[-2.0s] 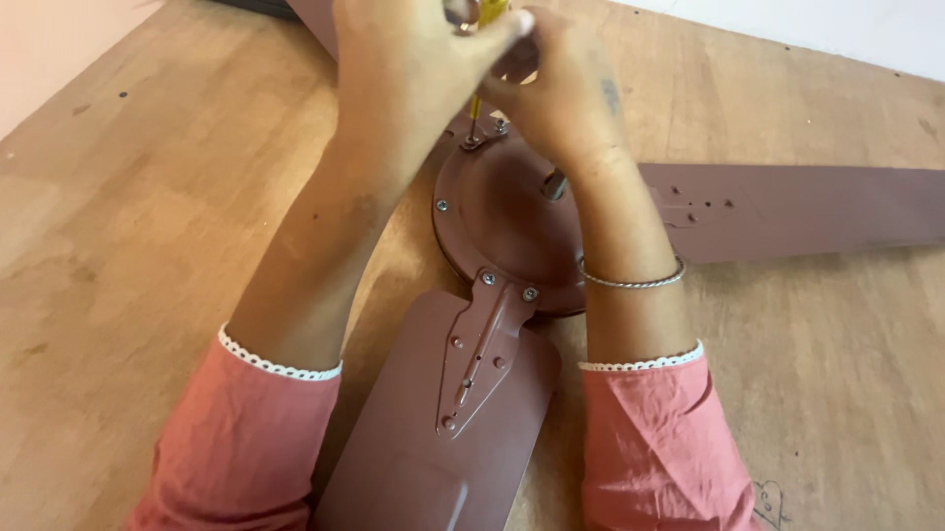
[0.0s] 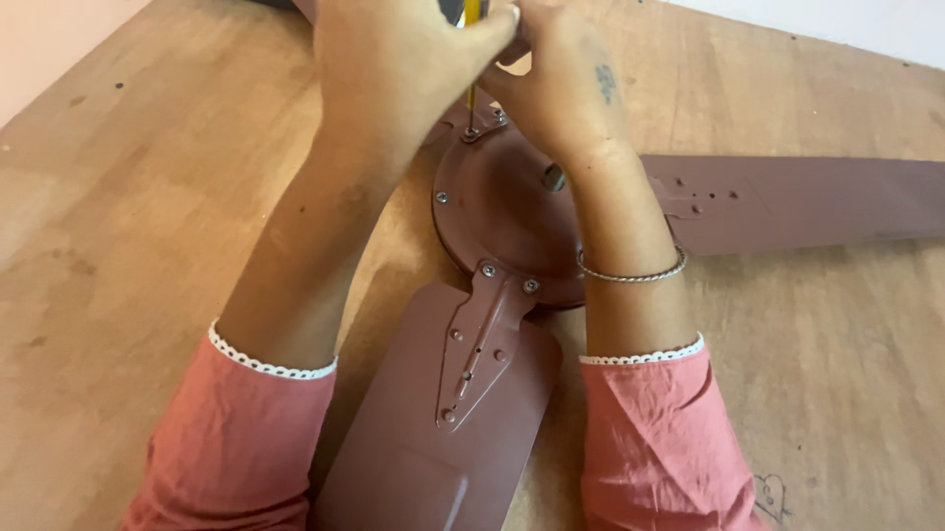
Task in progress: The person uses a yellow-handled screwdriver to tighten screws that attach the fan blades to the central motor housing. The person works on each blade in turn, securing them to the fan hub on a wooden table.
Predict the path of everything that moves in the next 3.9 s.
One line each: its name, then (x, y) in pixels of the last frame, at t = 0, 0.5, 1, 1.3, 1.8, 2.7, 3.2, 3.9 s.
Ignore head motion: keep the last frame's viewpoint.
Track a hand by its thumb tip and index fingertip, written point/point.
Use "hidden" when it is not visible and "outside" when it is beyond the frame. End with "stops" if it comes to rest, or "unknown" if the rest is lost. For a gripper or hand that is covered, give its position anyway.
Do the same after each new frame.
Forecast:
yellow-handled screwdriver: (472, 32) (469, 46) (468, 47) (466, 42) (482, 31) (491, 37) (487, 28) (508, 30)
left hand: (500, 8)/(453, 4) outside/(452, 7) outside/(445, 4) (454, 16)/(452, 2) outside (508, 12)/(467, 24) (498, 3)/outside outside
right hand: (477, 66)/(486, 28) (474, 72)/(487, 56) (466, 73)/(486, 56) (461, 81)/(484, 59) (472, 88)/(488, 17) (529, 44)/(510, 3) (513, 110)/(509, 85) (504, 95)/(504, 71)

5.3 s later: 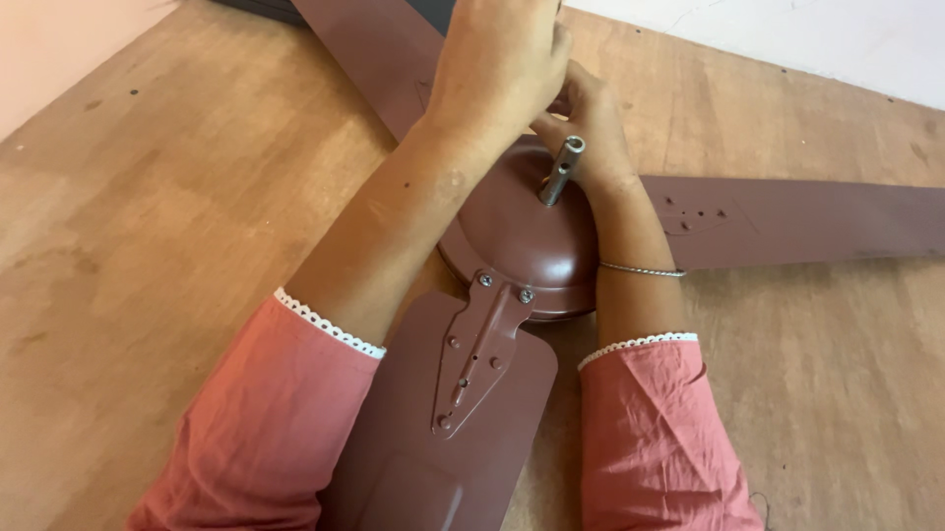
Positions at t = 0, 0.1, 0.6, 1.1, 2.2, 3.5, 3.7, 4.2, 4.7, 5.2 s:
yellow-handled screwdriver: (555, 21) (547, 14) (525, 54) (540, 28) (518, 50) (551, 20) (533, 51) (530, 36) (524, 28) (544, 26)
left hand: (556, 26)/(543, 17) (566, 27)/(536, 19) (540, 16)/(522, 34) (552, 21)/(534, 3) (543, 28)/(510, 14) (562, 27)/(552, 10) (544, 18)/(537, 17) (549, 26)/(526, 10) (549, 5)/(514, 12) (563, 31)/(533, 26)

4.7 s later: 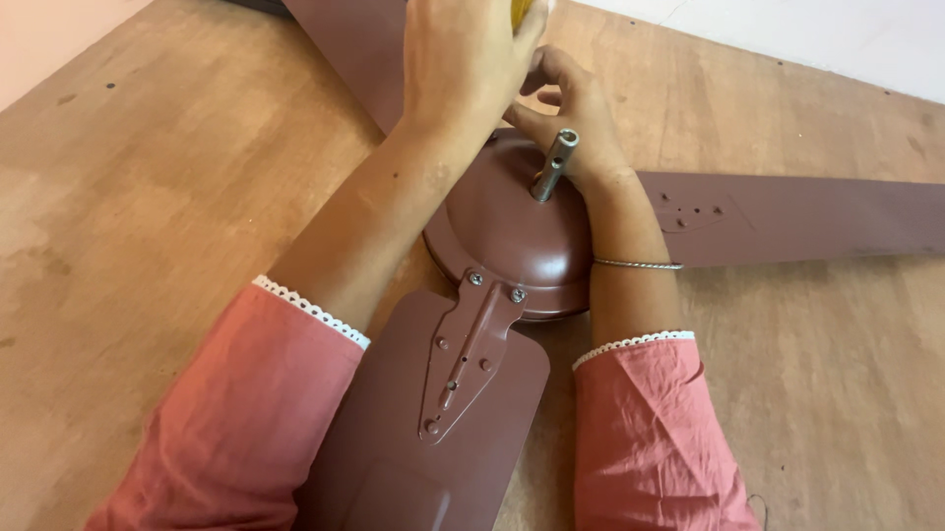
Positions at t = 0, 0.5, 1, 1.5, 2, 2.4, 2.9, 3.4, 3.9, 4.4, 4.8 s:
yellow-handled screwdriver: (518, 22) (538, 20) (527, 30) (531, 24) (536, 18) (513, 36) (522, 29) (513, 53) (532, 43) (556, 37) (515, 48)
left hand: outside/(508, 6) (559, 25)/(528, 20) (545, 29)/(515, 22) (532, 24)/(521, 28) (527, 27)/(517, 0) (536, 39)/outside (517, 37)/(515, 6) (512, 48)/outside (541, 42)/(514, 8) (544, 45)/(556, 4) (525, 45)/outside
right hand: (502, 106)/(510, 80) (503, 104)/(511, 78) (503, 107)/(507, 93) (511, 102)/(509, 85) (510, 103)/(513, 71) (507, 108)/(512, 83) (503, 111)/(505, 77) (505, 120)/(507, 92) (512, 116)/(517, 87) (516, 121)/(524, 88) (504, 112)/(508, 93)

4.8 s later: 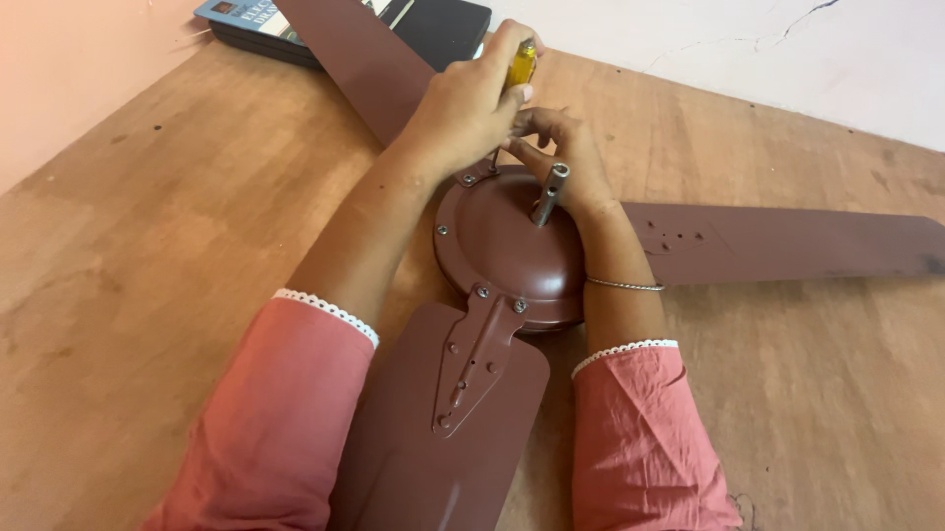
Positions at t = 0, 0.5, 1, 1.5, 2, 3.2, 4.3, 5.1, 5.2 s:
yellow-handled screwdriver: (515, 91) (515, 96) (514, 98) (512, 95) (514, 91) (521, 102) (438, 135) (464, 168) (473, 167)
left hand: (524, 90)/(526, 49) (520, 96)/(533, 55) (518, 102)/(534, 65) (535, 92)/(509, 54) (529, 93)/(498, 72) (538, 97)/(538, 77) (456, 141)/(433, 131) (480, 191)/(459, 168) (484, 192)/(460, 170)
right hand: (506, 146)/(509, 129) (501, 148)/(511, 128) (502, 149)/(513, 131) (512, 150)/(516, 133) (509, 147)/(516, 130) (503, 167)/(500, 149) (496, 159)/(495, 151) (513, 136)/(510, 130) (515, 136)/(510, 131)

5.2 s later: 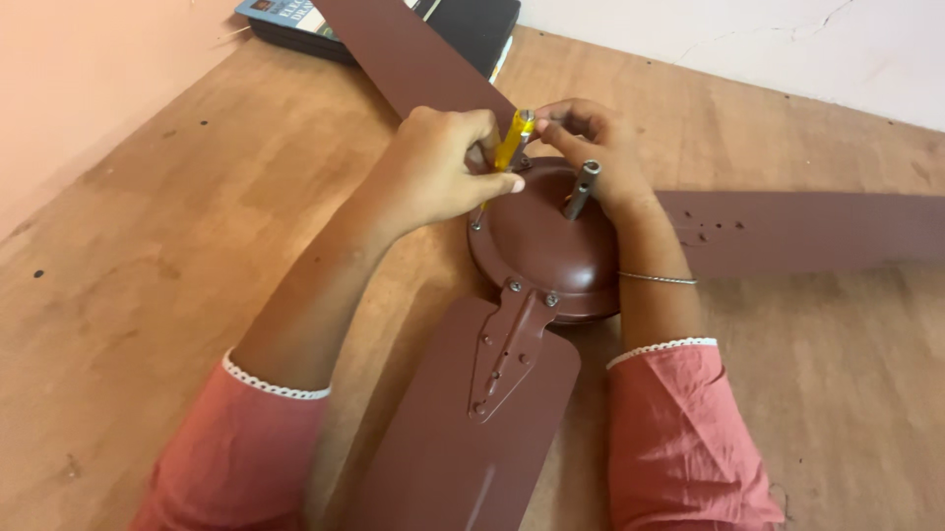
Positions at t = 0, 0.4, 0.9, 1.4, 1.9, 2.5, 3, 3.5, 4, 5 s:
yellow-handled screwdriver: (503, 158) (494, 152) (493, 151) (495, 150) (497, 153) (488, 141) (474, 149) (467, 148) (489, 135) (505, 212)
left hand: (514, 184)/(490, 161) (513, 172)/(468, 163) (511, 168)/(471, 148) (493, 181)/(471, 176) (503, 187)/(481, 169) (496, 153)/(479, 139) (496, 193)/(477, 167) (484, 177)/(465, 173) (504, 171)/(494, 149) (533, 227)/(504, 187)
right hand: (544, 126)/(538, 121) (587, 81)/(584, 66) (476, 140)/(512, 123) (480, 144)/(513, 129) (497, 153)/(491, 120) (479, 133)/(473, 93) (469, 140)/(469, 78) (486, 342)/(479, 273) (476, 521)/(462, 454) (543, 333)/(550, 282)

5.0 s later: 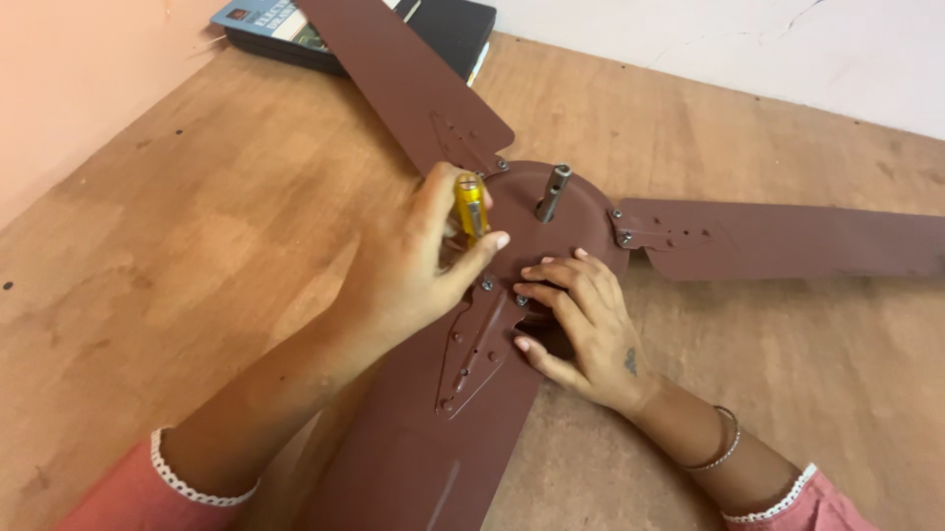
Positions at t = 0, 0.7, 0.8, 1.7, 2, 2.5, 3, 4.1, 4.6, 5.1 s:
yellow-handled screwdriver: (474, 221) (488, 225) (493, 229) (496, 235) (506, 219) (514, 227) (501, 225) (516, 220) (507, 229) (489, 224)
left hand: (504, 235)/(472, 195) (512, 247)/(492, 219) (515, 249)/(492, 221) (530, 230)/(486, 212) (563, 240)/(510, 189) (536, 201)/(553, 188) (533, 202)/(509, 178) (530, 227)/(563, 181) (527, 202)/(519, 193) (519, 170)/(468, 163)
right hand: (519, 339)/(525, 287) (518, 325)/(523, 279) (512, 310)/(520, 268) (495, 278)/(517, 262) (499, 271)/(514, 259) (490, 267)/(515, 268) (492, 273)/(502, 264) (495, 273)/(501, 254) (485, 274)/(487, 255) (491, 275)/(498, 245)

